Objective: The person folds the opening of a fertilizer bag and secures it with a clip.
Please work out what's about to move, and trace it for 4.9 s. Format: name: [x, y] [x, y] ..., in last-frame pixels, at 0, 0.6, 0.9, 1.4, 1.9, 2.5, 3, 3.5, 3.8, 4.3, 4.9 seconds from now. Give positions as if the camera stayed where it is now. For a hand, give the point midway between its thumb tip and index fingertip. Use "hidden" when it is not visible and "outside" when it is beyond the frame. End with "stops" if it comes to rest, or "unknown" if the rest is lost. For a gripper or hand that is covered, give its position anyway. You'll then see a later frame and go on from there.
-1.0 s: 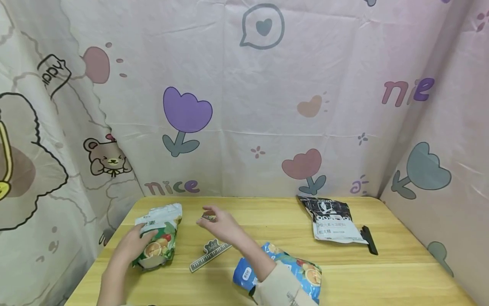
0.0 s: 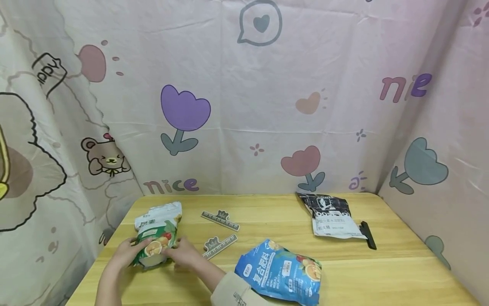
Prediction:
green and white fertilizer bag: [157, 236] [162, 240] [162, 240] [163, 239] [165, 239] [165, 238] stops
left hand: [135, 241] [142, 245] [140, 244] [142, 244] [143, 242] [143, 242] [143, 239] [142, 240] [145, 242] [143, 244] [144, 240]
right hand: [161, 250] [164, 250] [163, 251] [163, 252] [164, 253] [166, 250] [169, 249] [170, 246] [170, 243] [170, 241] [171, 237]

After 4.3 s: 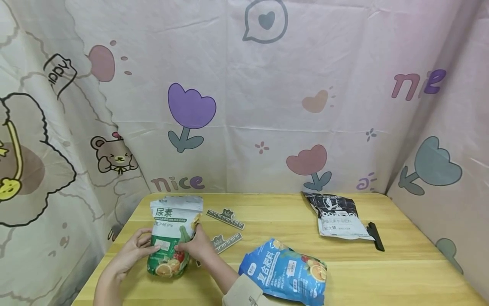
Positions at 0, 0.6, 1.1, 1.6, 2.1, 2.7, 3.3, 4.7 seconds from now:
left hand: [150, 241] [150, 237] [148, 234] [140, 219] [136, 219] [135, 221] [138, 217] [136, 212]
right hand: [175, 238] [176, 235] [176, 236] [175, 231] [171, 225] stops

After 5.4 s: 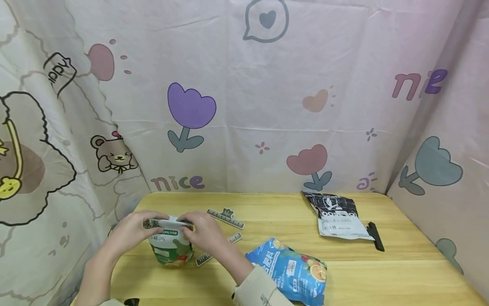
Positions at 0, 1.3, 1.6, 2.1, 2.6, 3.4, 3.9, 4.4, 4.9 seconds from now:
left hand: [159, 227] [156, 230] [161, 228] [161, 227] [162, 227] [157, 226] [158, 226] [149, 229] [148, 230]

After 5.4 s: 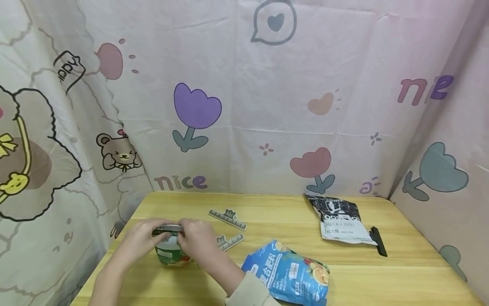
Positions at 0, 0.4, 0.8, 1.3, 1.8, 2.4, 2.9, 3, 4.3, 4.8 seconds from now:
left hand: [164, 232] [165, 231] [166, 232] [165, 231] [165, 231] [163, 230] [157, 228] [156, 228] [142, 227] [154, 231]

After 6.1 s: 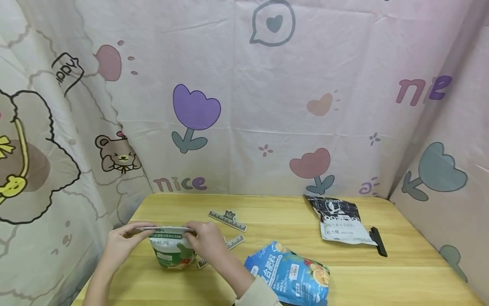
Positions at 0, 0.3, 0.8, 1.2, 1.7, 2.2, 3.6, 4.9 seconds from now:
long white and dark crown clip: [229, 244] [229, 244] [229, 244] [229, 244] [215, 252] [214, 252] [209, 200] [155, 213]
right hand: [175, 234] [177, 235] [192, 236] [204, 239] [209, 248] [210, 248] [212, 194] [159, 211]

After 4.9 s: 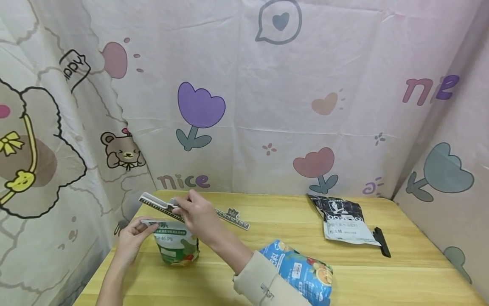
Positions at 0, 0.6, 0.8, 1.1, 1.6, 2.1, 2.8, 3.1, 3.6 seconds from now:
long white and dark crown clip: [168, 208] [163, 221] [163, 223] [163, 223] [165, 224] [171, 222] [171, 223] [171, 223] [173, 218]
left hand: [148, 226] [149, 224] [148, 225] [148, 226] [148, 227] [147, 226] [149, 225] [151, 234] [162, 237]
right hand: [164, 208] [157, 220] [157, 223] [157, 223] [157, 221] [181, 227] [186, 234] [183, 248] [184, 241]

